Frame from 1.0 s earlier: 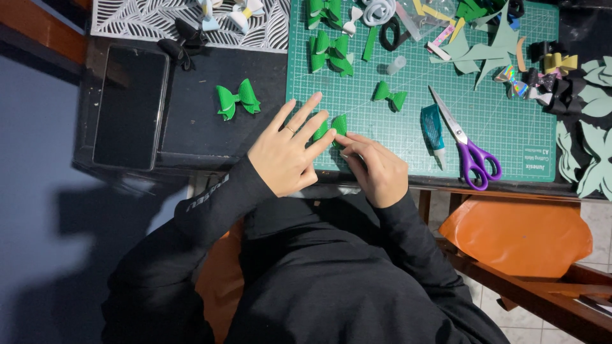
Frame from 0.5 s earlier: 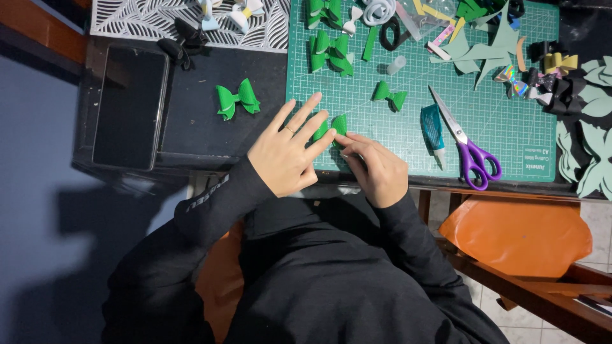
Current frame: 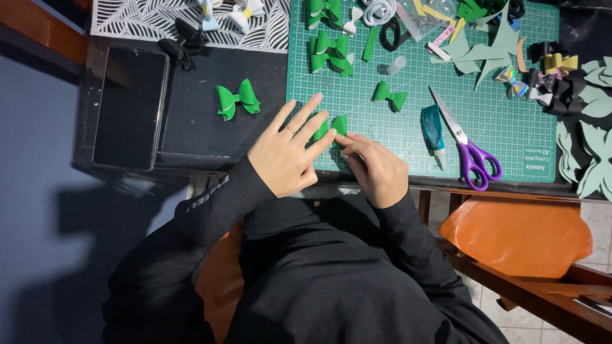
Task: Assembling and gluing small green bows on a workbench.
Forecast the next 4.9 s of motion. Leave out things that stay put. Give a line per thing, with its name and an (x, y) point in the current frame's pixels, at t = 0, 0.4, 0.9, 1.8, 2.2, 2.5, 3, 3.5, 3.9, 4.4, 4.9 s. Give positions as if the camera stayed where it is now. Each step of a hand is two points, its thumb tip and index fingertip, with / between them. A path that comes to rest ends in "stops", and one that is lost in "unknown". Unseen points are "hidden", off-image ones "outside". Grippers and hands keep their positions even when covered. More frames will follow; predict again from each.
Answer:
teal glue tube: (432, 132) (432, 132) (432, 132) (432, 132) (432, 132) (432, 132) (432, 132) (432, 132) (432, 132) (450, 125) (426, 125)
left hand: (311, 164)/(329, 131) (311, 165)/(328, 131) (311, 165)/(328, 131) (309, 160)/(329, 131) (313, 166)/(330, 132) (312, 157)/(331, 131) (320, 139)/(323, 121) (354, 173)/(356, 154) (346, 160)/(350, 153) (349, 158)/(353, 148) (351, 155)/(357, 149)
right hand: (346, 154)/(350, 149) (346, 154)/(351, 150) (345, 154)/(349, 149) (346, 154)/(350, 150) (347, 154)/(351, 149) (347, 153)/(351, 148) (357, 157)/(359, 151) (360, 166)/(362, 163) (430, 133)/(433, 130) (455, 126)/(465, 121) (454, 124)/(447, 118)

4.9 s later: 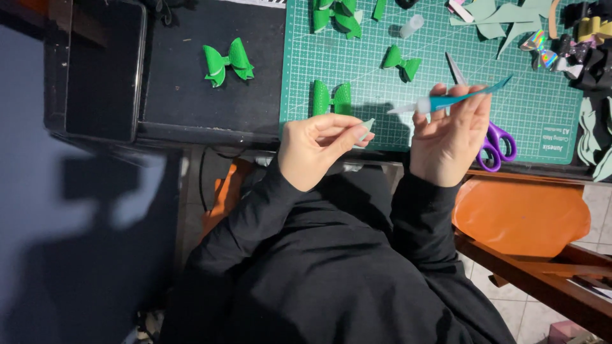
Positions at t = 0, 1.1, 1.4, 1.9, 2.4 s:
teal glue tube: (449, 100) (445, 115) (443, 116) (445, 118) (447, 120)
small pale green bow piece: (365, 130) (371, 126) (374, 125) (376, 126) (378, 128)
right hand: (476, 100)/(468, 92) (464, 117)/(455, 113) (464, 117)/(452, 115) (462, 121)/(454, 119) (466, 120)/(456, 119)

